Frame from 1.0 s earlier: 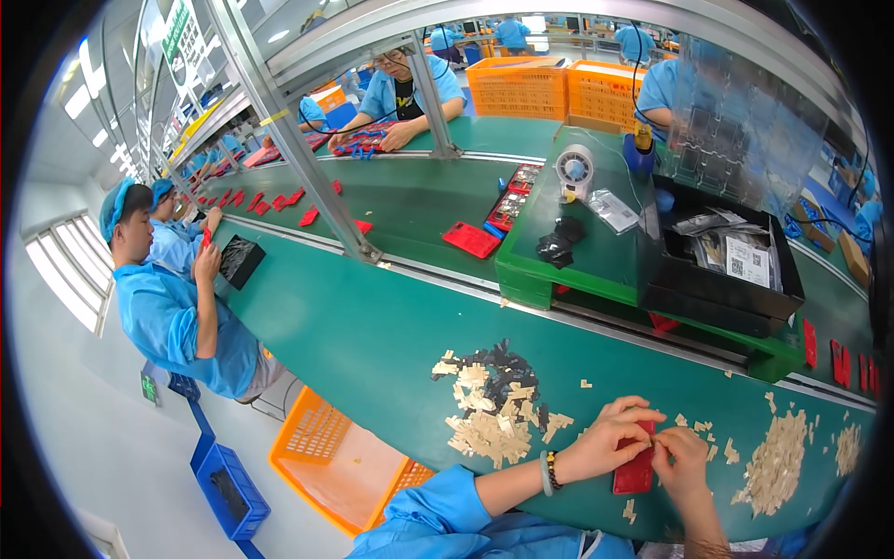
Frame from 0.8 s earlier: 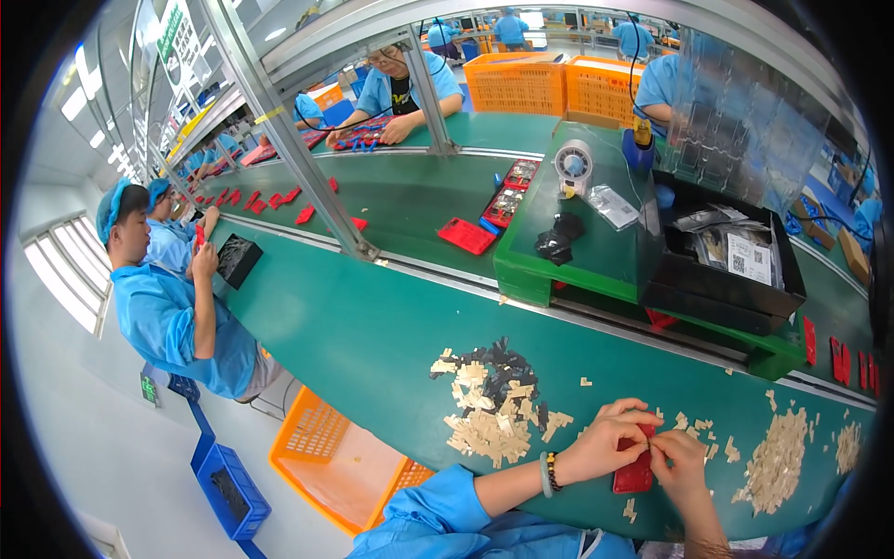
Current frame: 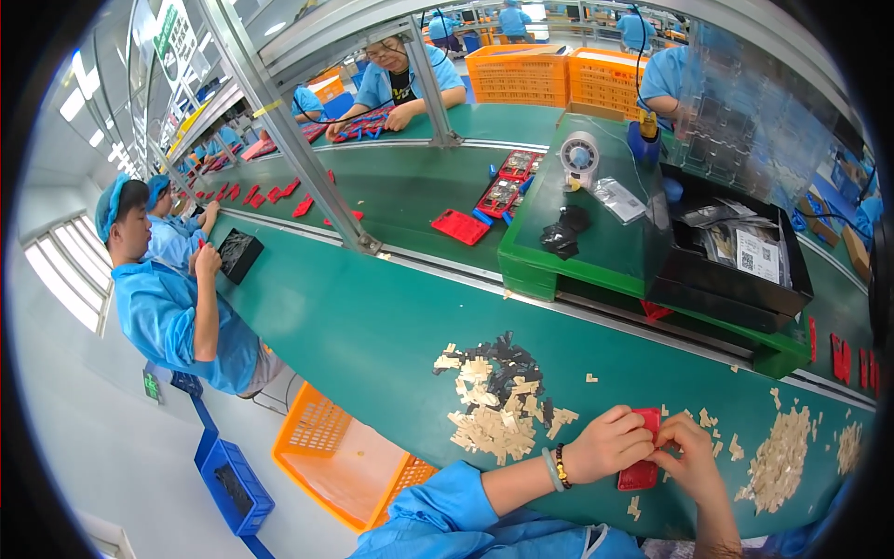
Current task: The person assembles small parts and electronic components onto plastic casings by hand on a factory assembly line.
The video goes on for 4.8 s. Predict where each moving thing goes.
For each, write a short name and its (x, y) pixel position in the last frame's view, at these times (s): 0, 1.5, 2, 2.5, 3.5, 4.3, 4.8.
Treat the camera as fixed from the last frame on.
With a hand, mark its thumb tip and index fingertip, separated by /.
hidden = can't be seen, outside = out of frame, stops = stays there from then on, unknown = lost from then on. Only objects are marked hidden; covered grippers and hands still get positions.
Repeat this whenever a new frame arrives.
red plastic phone casing: (640, 450) (645, 451) (630, 465) (629, 469) (628, 470) (612, 469) (628, 474)
small black adhesive strip: hidden (687, 421) (643, 443) (631, 433) (628, 434) (615, 429) (632, 429)
left hand: (637, 456)/(647, 445) (632, 494)/(650, 459) (613, 506)/(629, 469) (619, 489)/(629, 449) (621, 488)/(626, 451) (602, 480)/(617, 446) (619, 486)/(634, 449)
right hand: (645, 460)/(661, 447) (686, 429)/(690, 429) (651, 442)/(649, 445) (639, 432)/(640, 436) (635, 433)/(636, 436) (624, 429)/(625, 429) (636, 438)/(645, 429)

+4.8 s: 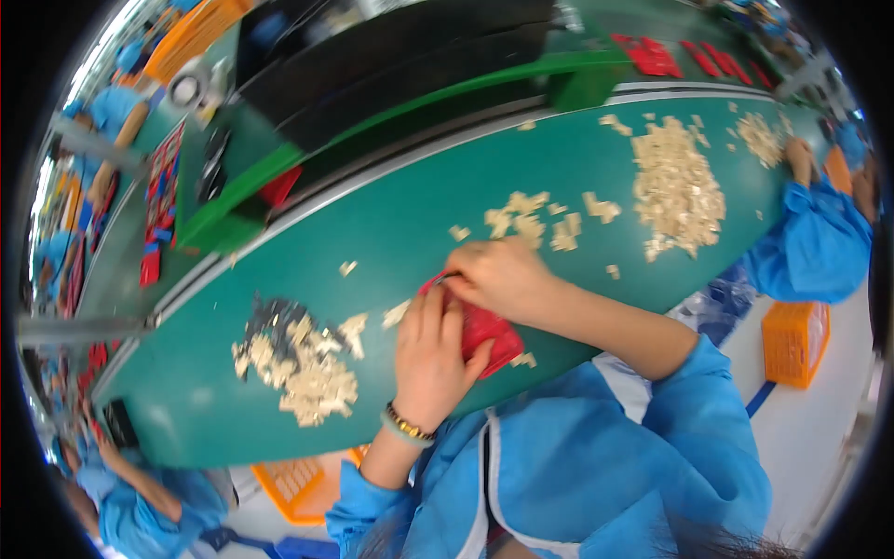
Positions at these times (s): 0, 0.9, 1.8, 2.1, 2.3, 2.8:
red plastic phone casing: (476, 327) (487, 310) (453, 318) (451, 326) (458, 315) (453, 322)
left hand: (481, 343)/(456, 301) (477, 301)/(459, 276) (440, 306)/(421, 267) (444, 311)/(424, 278) (455, 302)/(441, 269) (438, 310)/(420, 269)
right hand: (454, 284)/(457, 268) (478, 280)/(465, 261) (748, 169)/(762, 145) (781, 175)/(795, 162) (779, 120)/(796, 105) (697, 217)/(705, 197)

